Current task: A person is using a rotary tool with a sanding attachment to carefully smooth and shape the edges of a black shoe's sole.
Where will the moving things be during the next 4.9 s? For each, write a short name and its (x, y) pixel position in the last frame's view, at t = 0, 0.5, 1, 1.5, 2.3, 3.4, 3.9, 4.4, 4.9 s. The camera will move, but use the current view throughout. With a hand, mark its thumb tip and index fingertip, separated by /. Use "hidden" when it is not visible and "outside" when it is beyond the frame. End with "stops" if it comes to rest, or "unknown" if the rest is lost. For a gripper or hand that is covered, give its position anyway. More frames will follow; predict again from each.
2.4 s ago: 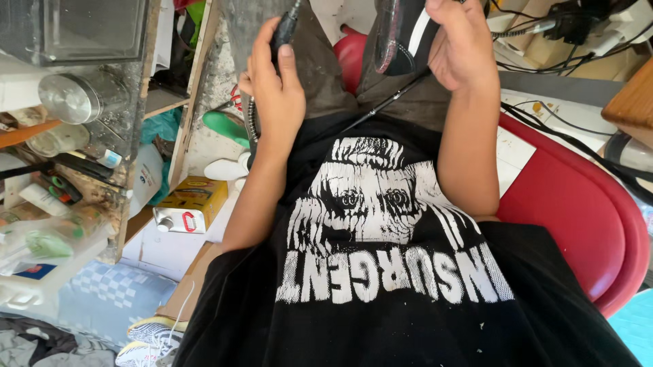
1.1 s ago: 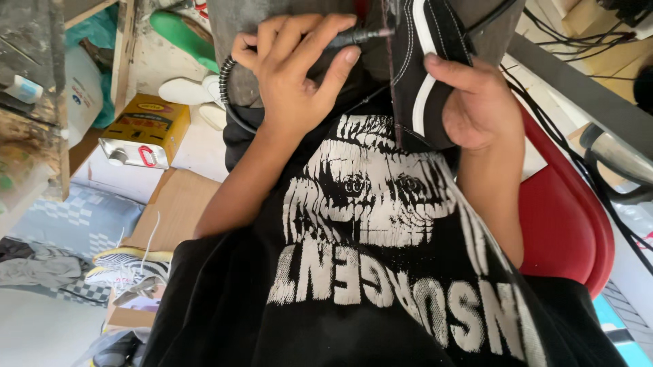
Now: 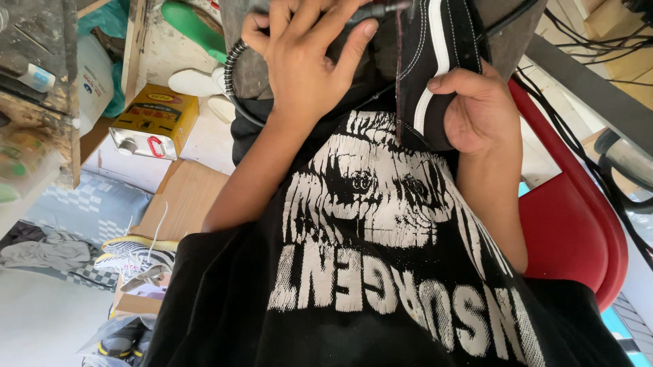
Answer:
black rotary tool handpiece with flexible shaft: (345, 18) (346, 18) (347, 22) (344, 19) (343, 15) (343, 9) (345, 9) outside (347, 11)
left hand: (369, 21)/(365, 0) (369, 23)/(363, 3) (370, 25)/(367, 3) (369, 18)/(361, 2) (369, 15)/(360, 1) (367, 4)/(357, 5) (370, 8)/outside outside (368, 12)/outside

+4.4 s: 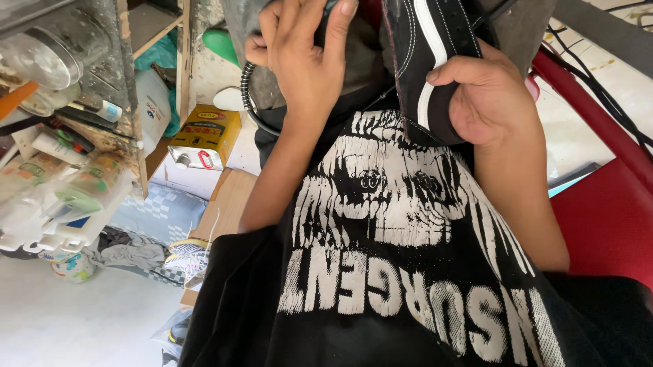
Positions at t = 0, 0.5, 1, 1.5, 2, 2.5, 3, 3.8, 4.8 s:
black rotary tool handpiece with flexible shaft: (326, 12) (335, 22) (336, 24) (333, 21) (332, 27) (332, 22) (332, 20) (333, 15) (333, 24)
left hand: (346, 6)/(340, 0) (354, 21)/outside (359, 26)/(356, 2) (355, 19)/outside (352, 24)/(351, 3) (351, 20)/outside (352, 18)/outside (354, 14)/outside (353, 23)/(351, 3)
right hand: (431, 81)/(426, 43) (439, 80)/(422, 44) (450, 79)/(417, 50) (448, 81)/(418, 50) (446, 80)/(415, 52) (442, 80)/(416, 51) (439, 81)/(415, 48) stops

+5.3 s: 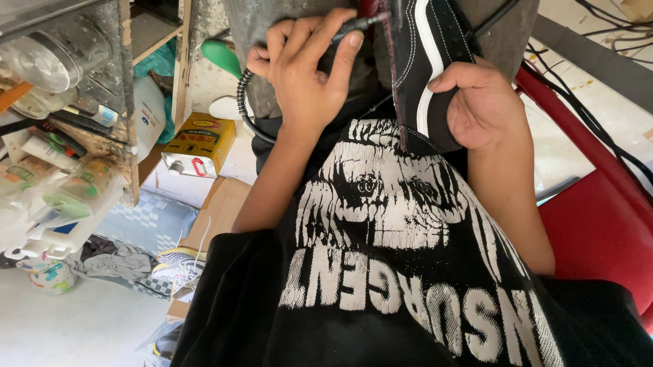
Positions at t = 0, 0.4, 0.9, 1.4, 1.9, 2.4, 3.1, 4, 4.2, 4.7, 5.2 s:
black rotary tool handpiece with flexible shaft: (337, 36) (339, 43) (340, 39) (340, 41) (339, 41) (333, 17) (333, 9) (333, 12) (334, 14) (338, 12) (335, 4)
left hand: (357, 34)/(353, 17) (360, 44)/(359, 26) (361, 39)/(359, 21) (361, 40)/(358, 23) (359, 40)/(358, 24) (351, 17)/outside (355, 5)/outside (355, 11)/outside (356, 10)/outside (359, 10)/outside (357, 1)/outside
right hand: (433, 89)/(411, 53) (436, 88)/(410, 54) (432, 86)/(409, 56) (431, 86)/(408, 51) (431, 87)/(406, 54) (435, 89)/(410, 56) (436, 90)/(409, 57) (445, 96)/(417, 72) (440, 97)/(411, 69) (434, 96)/(414, 61) (431, 95)/(414, 57)

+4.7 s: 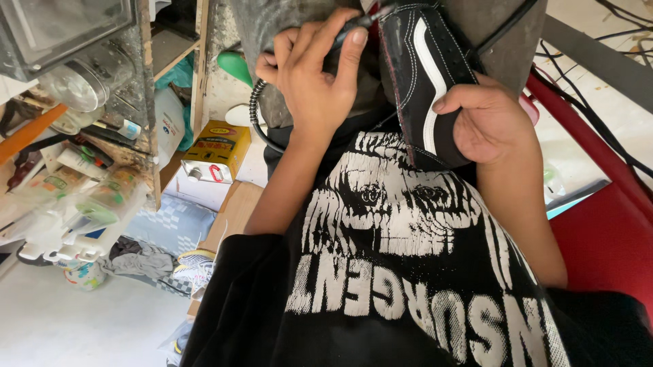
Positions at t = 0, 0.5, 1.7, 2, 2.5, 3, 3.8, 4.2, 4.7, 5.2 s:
black rotary tool handpiece with flexible shaft: (341, 36) (338, 28) (337, 26) (336, 25) (338, 35) (339, 35) (339, 22) (341, 29) (340, 23) (339, 14)
black sneaker with white side stripe: (428, 70) (424, 68) (425, 69) (428, 69) (437, 68) (441, 68) (429, 69) (428, 67) stops
left hand: (360, 34)/(357, 17) (358, 26)/(351, 9) (357, 23)/(351, 9) (356, 20)/(351, 3) (359, 30)/(357, 18) (360, 29)/(358, 17) (358, 18)/(354, 8) (360, 27)/(356, 16) (361, 17)/(355, 6) (361, 9)/outside
right hand: (438, 109)/(417, 76) (434, 109)/(417, 72) (435, 109)/(415, 73) (441, 108)/(416, 76) (456, 105)/(435, 96) (465, 103)/(439, 103) (448, 109)/(423, 90) (444, 107)/(415, 85) (443, 109)/(416, 73) (443, 105)/(416, 75)

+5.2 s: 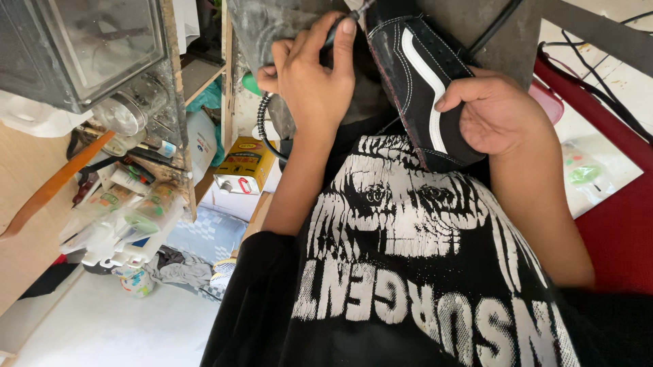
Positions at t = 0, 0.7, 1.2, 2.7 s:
black sneaker with white side stripe: (419, 71) (432, 69) (439, 71) (425, 71)
right hand: (440, 109)/(413, 82) (458, 102)/(432, 95) (467, 103)/(437, 100) (453, 105)/(422, 92)

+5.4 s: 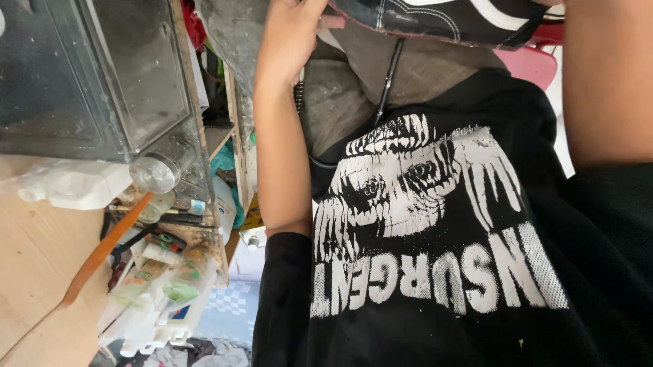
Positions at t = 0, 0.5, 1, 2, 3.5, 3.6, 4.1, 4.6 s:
black rotary tool handpiece with flexible shaft: hidden (332, 7) (312, 32) (341, 53) (343, 46) (343, 39) (343, 32) (343, 29)
black sneaker with white side stripe: hidden (417, 13) (433, 6) (444, 33) stops
left hand: outside outside (327, 28)/(306, 24) (359, 39)/(357, 26) (363, 31)/(358, 20) (362, 29)/(358, 18) (361, 22)/(357, 11) (362, 23)/(357, 12)

